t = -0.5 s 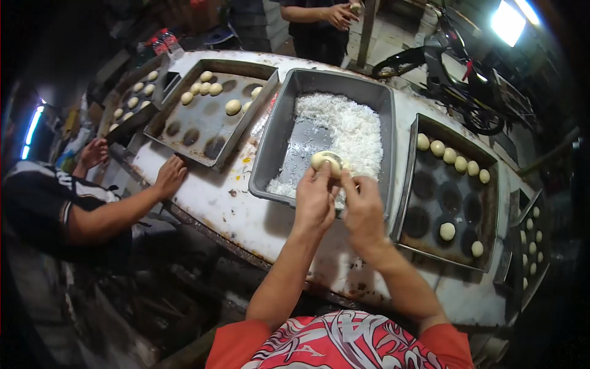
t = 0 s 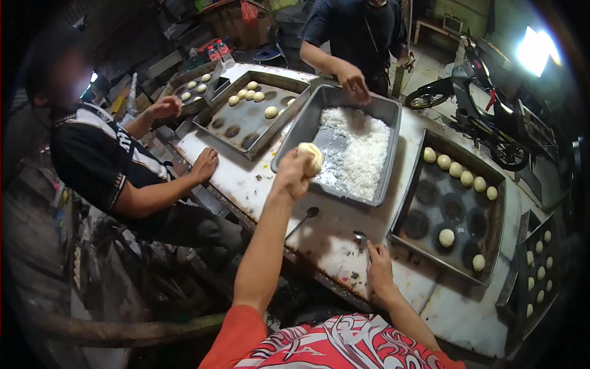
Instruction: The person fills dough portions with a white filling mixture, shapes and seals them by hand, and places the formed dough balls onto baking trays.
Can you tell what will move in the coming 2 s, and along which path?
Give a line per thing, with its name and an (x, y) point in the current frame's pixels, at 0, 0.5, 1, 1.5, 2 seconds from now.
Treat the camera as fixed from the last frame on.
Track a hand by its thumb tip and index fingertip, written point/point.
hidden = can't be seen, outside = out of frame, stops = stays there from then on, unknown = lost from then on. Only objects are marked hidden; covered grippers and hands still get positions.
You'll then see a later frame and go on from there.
filled dough ball: (310, 159) (386, 300) (472, 325) (472, 303) (469, 277)
left hand: (311, 152)/(309, 146) (383, 290)/(391, 275) (476, 325)/(474, 313) (458, 329)/(469, 307) outside
right hand: (371, 254)/(369, 240) (381, 317)/(387, 310) (468, 339)/(476, 330) (467, 323)/(469, 322) (468, 280)/(470, 268)

